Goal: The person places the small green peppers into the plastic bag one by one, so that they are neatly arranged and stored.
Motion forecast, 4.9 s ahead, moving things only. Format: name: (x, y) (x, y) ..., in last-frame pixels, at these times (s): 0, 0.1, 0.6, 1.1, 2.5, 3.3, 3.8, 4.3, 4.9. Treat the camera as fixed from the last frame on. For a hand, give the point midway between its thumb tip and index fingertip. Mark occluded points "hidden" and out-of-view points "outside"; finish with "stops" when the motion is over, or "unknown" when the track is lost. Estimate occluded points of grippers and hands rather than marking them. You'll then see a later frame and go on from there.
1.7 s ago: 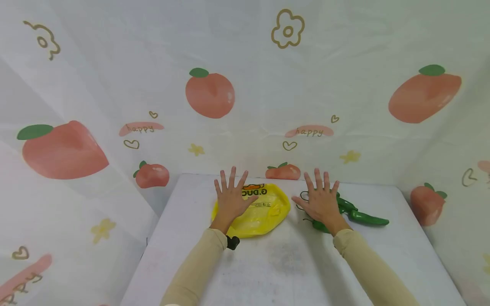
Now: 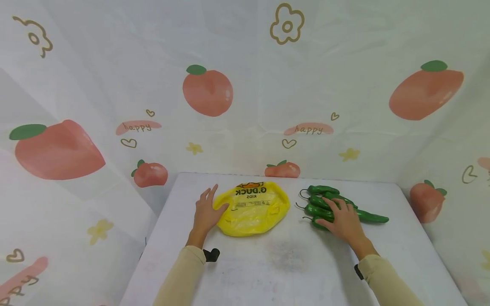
small green pepper: (324, 224) (324, 224) (324, 224) (327, 223) (322, 212) (316, 199) (306, 195) (297, 192) (284, 192)
left hand: (219, 195) (219, 197) (218, 202) (217, 205) stops
right hand: (320, 211) (321, 213) (328, 221) (329, 225) (330, 215) (320, 201) (309, 195) (299, 192) (286, 191)

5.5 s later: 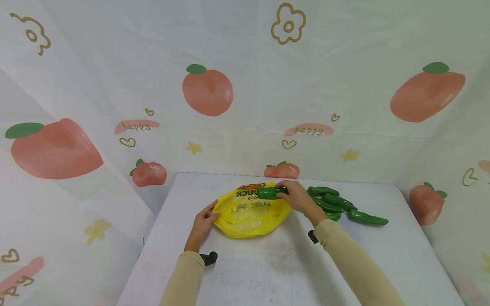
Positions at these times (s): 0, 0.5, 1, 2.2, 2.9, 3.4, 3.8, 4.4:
small green pepper: (272, 193) (263, 194) (260, 197) (249, 202) (249, 203) (250, 200) stops
right hand: (274, 192) (266, 193) (263, 195) (250, 201) (250, 201) (252, 199) (253, 195) (258, 194)

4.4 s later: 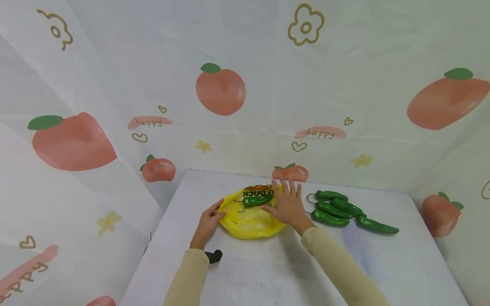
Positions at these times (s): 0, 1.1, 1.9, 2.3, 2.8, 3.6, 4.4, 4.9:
right hand: (266, 195) (288, 199) (305, 206) (314, 212) (325, 217) (328, 221) stops

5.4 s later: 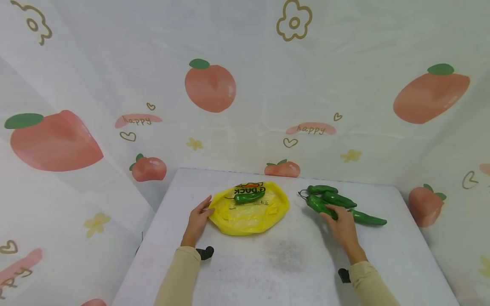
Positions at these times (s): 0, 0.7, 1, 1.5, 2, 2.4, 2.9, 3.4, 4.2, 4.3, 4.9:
small green pepper: (322, 207) (313, 201) (306, 199) (293, 195) (282, 192) (275, 191) (269, 190) (261, 193) (251, 197) (250, 198) (246, 201)
right hand: (324, 211) (315, 205) (307, 203) (295, 198) (283, 196) (275, 194) (270, 193) (262, 195) (251, 199) (250, 200) (246, 203)

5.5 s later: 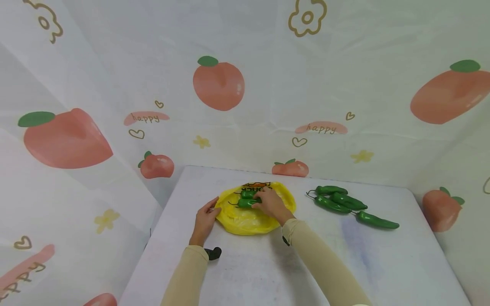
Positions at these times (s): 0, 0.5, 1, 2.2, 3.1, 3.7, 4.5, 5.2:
right hand: (250, 204) (253, 205) (255, 205) (262, 192) (277, 191) unknown

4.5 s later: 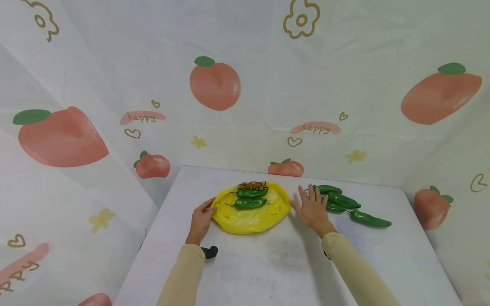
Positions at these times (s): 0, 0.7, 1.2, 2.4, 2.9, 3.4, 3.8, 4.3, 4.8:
small green pepper: (332, 207) (332, 207) (332, 207) (322, 202) (320, 206) (320, 207) (322, 206) (318, 202) (314, 200)
right hand: (294, 194) (303, 200) (311, 202) (316, 203) (316, 205) (317, 206) (317, 205) (315, 202) (311, 199)

